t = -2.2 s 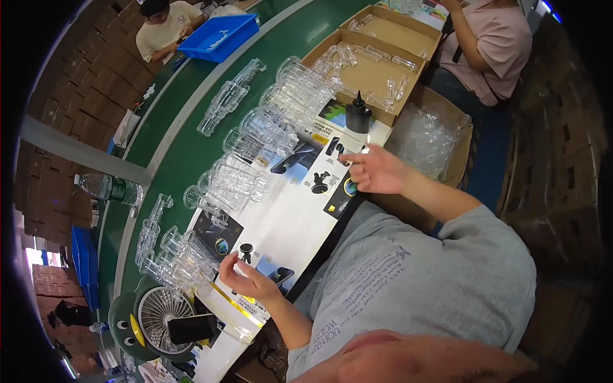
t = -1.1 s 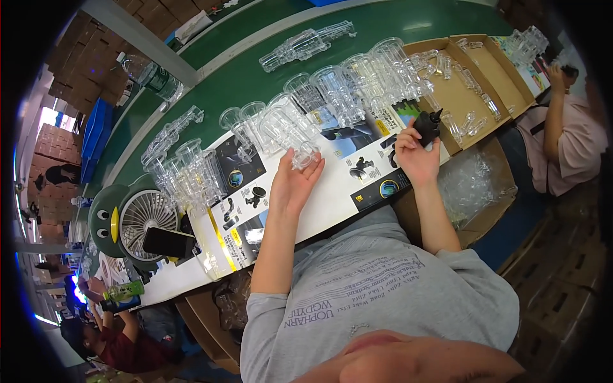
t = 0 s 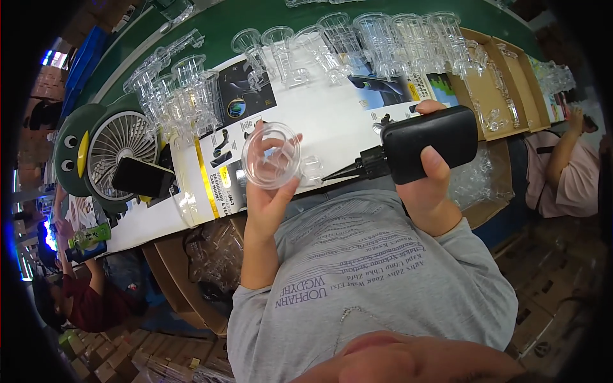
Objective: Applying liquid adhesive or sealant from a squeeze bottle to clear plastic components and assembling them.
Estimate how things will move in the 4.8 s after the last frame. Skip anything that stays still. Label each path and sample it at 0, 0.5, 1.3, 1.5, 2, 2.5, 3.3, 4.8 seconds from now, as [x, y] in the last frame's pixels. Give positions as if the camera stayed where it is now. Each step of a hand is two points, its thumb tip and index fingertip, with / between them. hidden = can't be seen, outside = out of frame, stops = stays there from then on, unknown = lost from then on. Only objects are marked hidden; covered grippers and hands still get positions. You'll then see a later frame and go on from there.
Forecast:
black squeeze bottle: [424, 145] [425, 168] [413, 188] [413, 188] [417, 186] [420, 185] [427, 181] [436, 170]
clear flared plastic part: [278, 158] [285, 164] [281, 178] [281, 179] [281, 181] [281, 182] [282, 186] [288, 197]
left hand: [302, 179]/[281, 146] [315, 176]/[280, 144] [315, 178]/[284, 152] unknown
right hand: [428, 151]/[422, 104] [413, 181]/[421, 127] [397, 209]/[395, 157] [399, 209]/[396, 156] [405, 207]/[399, 155] [413, 212]/[420, 153] [419, 199]/[412, 149] [440, 181]/[436, 131]

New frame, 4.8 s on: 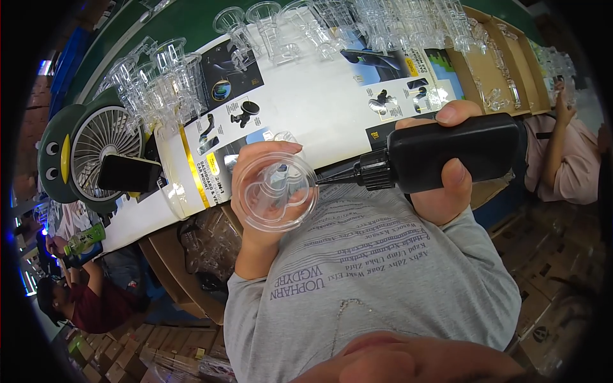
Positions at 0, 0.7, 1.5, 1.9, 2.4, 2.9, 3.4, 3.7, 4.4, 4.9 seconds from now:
black squeeze bottle: [446, 153] [449, 154] [448, 155] [448, 156] [448, 157] [450, 164] [448, 170] [445, 169] [441, 172] [438, 172]
clear flared plastic part: [277, 188] [277, 199] [274, 201] [274, 201] [275, 202] [274, 210] [273, 213] [271, 213] [269, 221] [272, 231]
left hand: [320, 189]/[281, 152] [309, 209]/[265, 166] [293, 229]/[259, 174] [280, 232]/[258, 167] [269, 226]/[254, 166] [267, 218]/[263, 174] [258, 235]/[277, 177] [256, 220]/[280, 174] [258, 215]/[262, 184] [258, 226]/[265, 194]
right hand: [450, 166]/[442, 108] [454, 167]/[444, 107] [456, 168]/[443, 107] [455, 171]/[442, 111] [452, 198]/[440, 125] [452, 203]/[440, 131] [446, 208]/[433, 138] [445, 209]/[432, 141] [434, 207]/[423, 143] [434, 208]/[423, 142]

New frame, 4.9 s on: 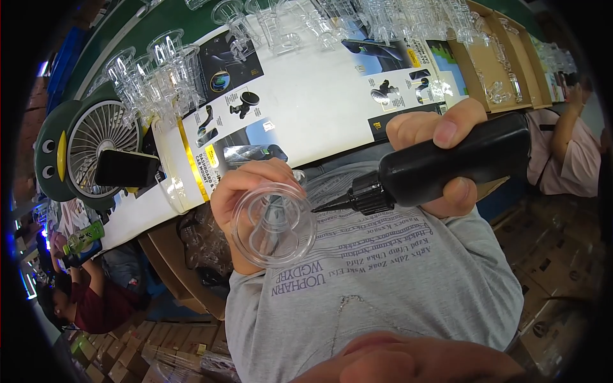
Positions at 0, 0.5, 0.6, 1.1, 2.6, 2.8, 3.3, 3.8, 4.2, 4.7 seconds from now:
black squeeze bottle: [447, 160] [446, 161] [446, 161] [444, 164] [435, 163] [431, 164] [428, 167] [420, 157] [408, 145] [391, 136]
clear flared plastic part: [274, 222] [275, 229] [275, 229] [279, 238] [282, 251] [282, 253] [286, 257] [289, 260] stops
left hand: [259, 217]/[266, 184] [256, 222]/[276, 189] [255, 222]/[279, 191] [262, 223]/[290, 204] [263, 237]/[305, 222] [264, 235]/[310, 227] [267, 241]/[311, 235] [271, 235]/[317, 244] stops

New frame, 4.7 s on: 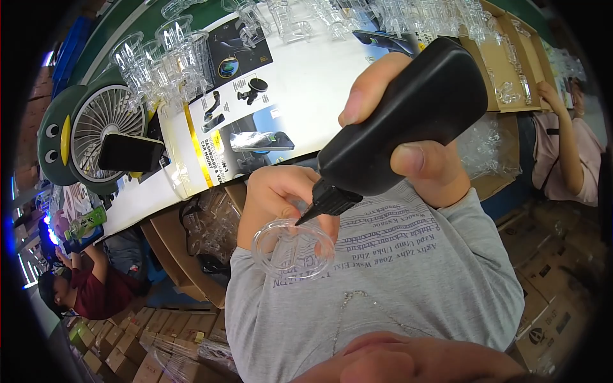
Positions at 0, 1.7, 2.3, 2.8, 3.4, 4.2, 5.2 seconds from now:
black squeeze bottle: [402, 123] [425, 90] [470, 86] [473, 80] [477, 74] stops
clear flared plastic part: [293, 249] [280, 166] [276, 145] [280, 142] [290, 120] [285, 98] [338, 85]
left hand: [275, 222]/[325, 234] [263, 151]/[295, 141] [261, 134]/[279, 115] [264, 127]/[278, 112] [270, 106]/[289, 95] [269, 73]/[277, 67] [313, 75]/[302, 91]
right hand: [402, 168]/[345, 100] [464, 83]/[422, 58] [452, 97]/[469, 82] [456, 80]/[478, 84] [509, 111]/[521, 112] outside [546, 78]/[547, 67]

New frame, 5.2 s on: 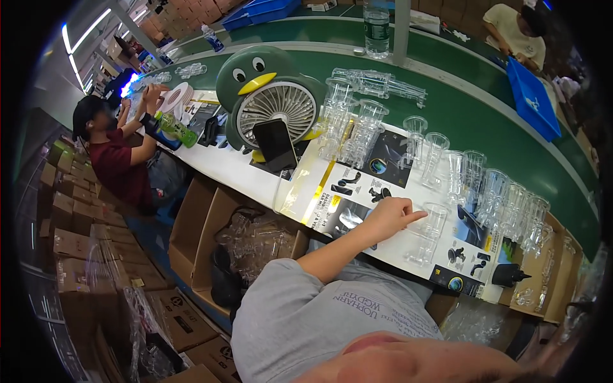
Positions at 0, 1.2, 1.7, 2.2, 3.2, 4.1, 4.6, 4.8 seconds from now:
clear flared plastic part: [427, 233] [429, 231] [395, 265] [388, 274] [390, 276] [383, 285] [433, 263] [441, 261]
large clear plastic body with side tubes: hidden [314, 208] [313, 208] [321, 216] [320, 220] [320, 279] [343, 257] [359, 244]
left hand: [420, 216]/[405, 219] [276, 180]/[303, 169] [269, 180]/[298, 156] [270, 185]/[308, 158] [272, 196]/[308, 165] [296, 317]/[316, 248] [320, 301]/[318, 207] [333, 282]/[335, 194]
right hand: [561, 290]/[567, 280] [418, 247]/[449, 221] [398, 289]/[413, 249] [388, 295]/[397, 257] [389, 296]/[397, 258] [365, 292]/[374, 271] [412, 268]/[426, 252] [434, 256]/[451, 235]

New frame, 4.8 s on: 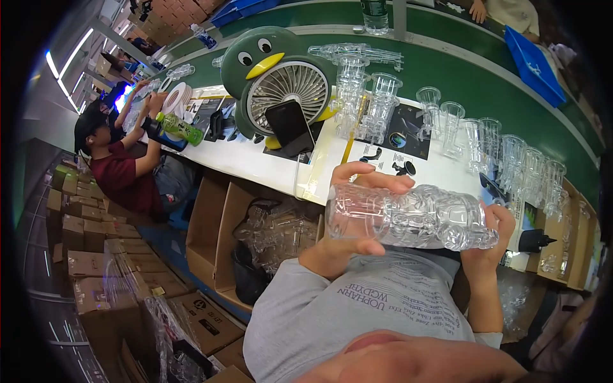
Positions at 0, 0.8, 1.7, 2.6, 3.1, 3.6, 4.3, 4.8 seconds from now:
clear flared plastic part: [474, 228] [495, 123] [516, 87] [516, 98] [516, 104] stops
large clear plastic body with side tubes: [400, 216] [439, 57] [472, 77] [482, 88] stops
clear flared plastic part: [427, 112] [427, 112] [427, 112] [427, 112] [422, 115] [404, 175] [446, 179] [455, 166]
left hand: [381, 260]/[370, 167] [330, 211]/[307, 162] [371, 193]/[373, 187] [372, 193]/[373, 185] [372, 187]/[374, 181] [402, 200]/[395, 156] [437, 200]/[439, 172] [450, 186]/[453, 156]
right hand: [465, 225]/[481, 201] [488, 129]/[503, 100] [503, 98]/[499, 85] [508, 86]/[508, 82] [417, 93]/[421, 91] [423, 159]/[422, 149] [531, 255]/[521, 225] [537, 245]/[528, 242]

